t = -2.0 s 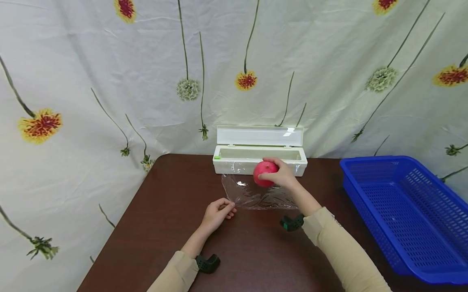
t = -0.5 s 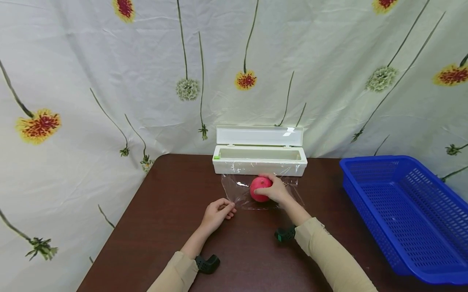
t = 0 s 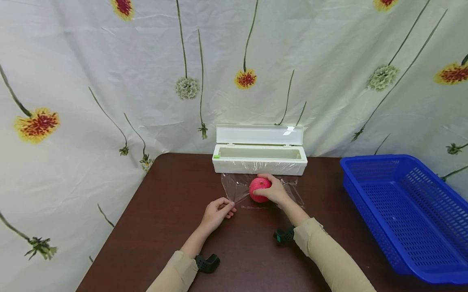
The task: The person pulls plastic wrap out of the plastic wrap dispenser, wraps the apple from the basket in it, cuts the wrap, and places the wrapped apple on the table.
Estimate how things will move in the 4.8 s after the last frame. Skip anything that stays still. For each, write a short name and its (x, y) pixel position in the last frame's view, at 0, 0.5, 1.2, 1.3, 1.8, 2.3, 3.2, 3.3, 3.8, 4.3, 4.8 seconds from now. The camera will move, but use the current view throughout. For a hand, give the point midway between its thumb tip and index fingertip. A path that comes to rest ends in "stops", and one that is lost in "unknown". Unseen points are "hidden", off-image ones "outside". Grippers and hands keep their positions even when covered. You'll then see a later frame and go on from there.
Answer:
left hand: (225, 205) (225, 205) (223, 202) (222, 202) (222, 200) (236, 203) (242, 204) (242, 204) (242, 203) (242, 199) (242, 196)
right hand: (247, 183) (247, 182) (250, 184) (251, 184) (258, 187) (261, 195) (263, 203) (263, 203) (264, 202) (266, 198) (264, 195)

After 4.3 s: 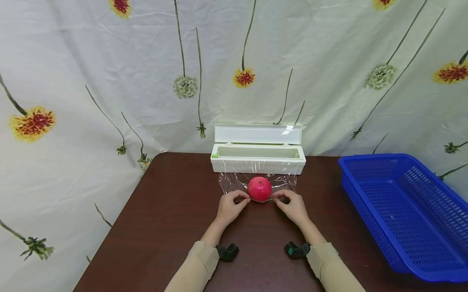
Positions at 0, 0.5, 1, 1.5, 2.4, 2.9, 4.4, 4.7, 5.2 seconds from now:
left hand: (240, 198) (240, 195) (241, 190) (242, 187) (243, 189) (244, 190) (243, 193) (243, 192) (243, 189)
right hand: (264, 197) (262, 194) stops

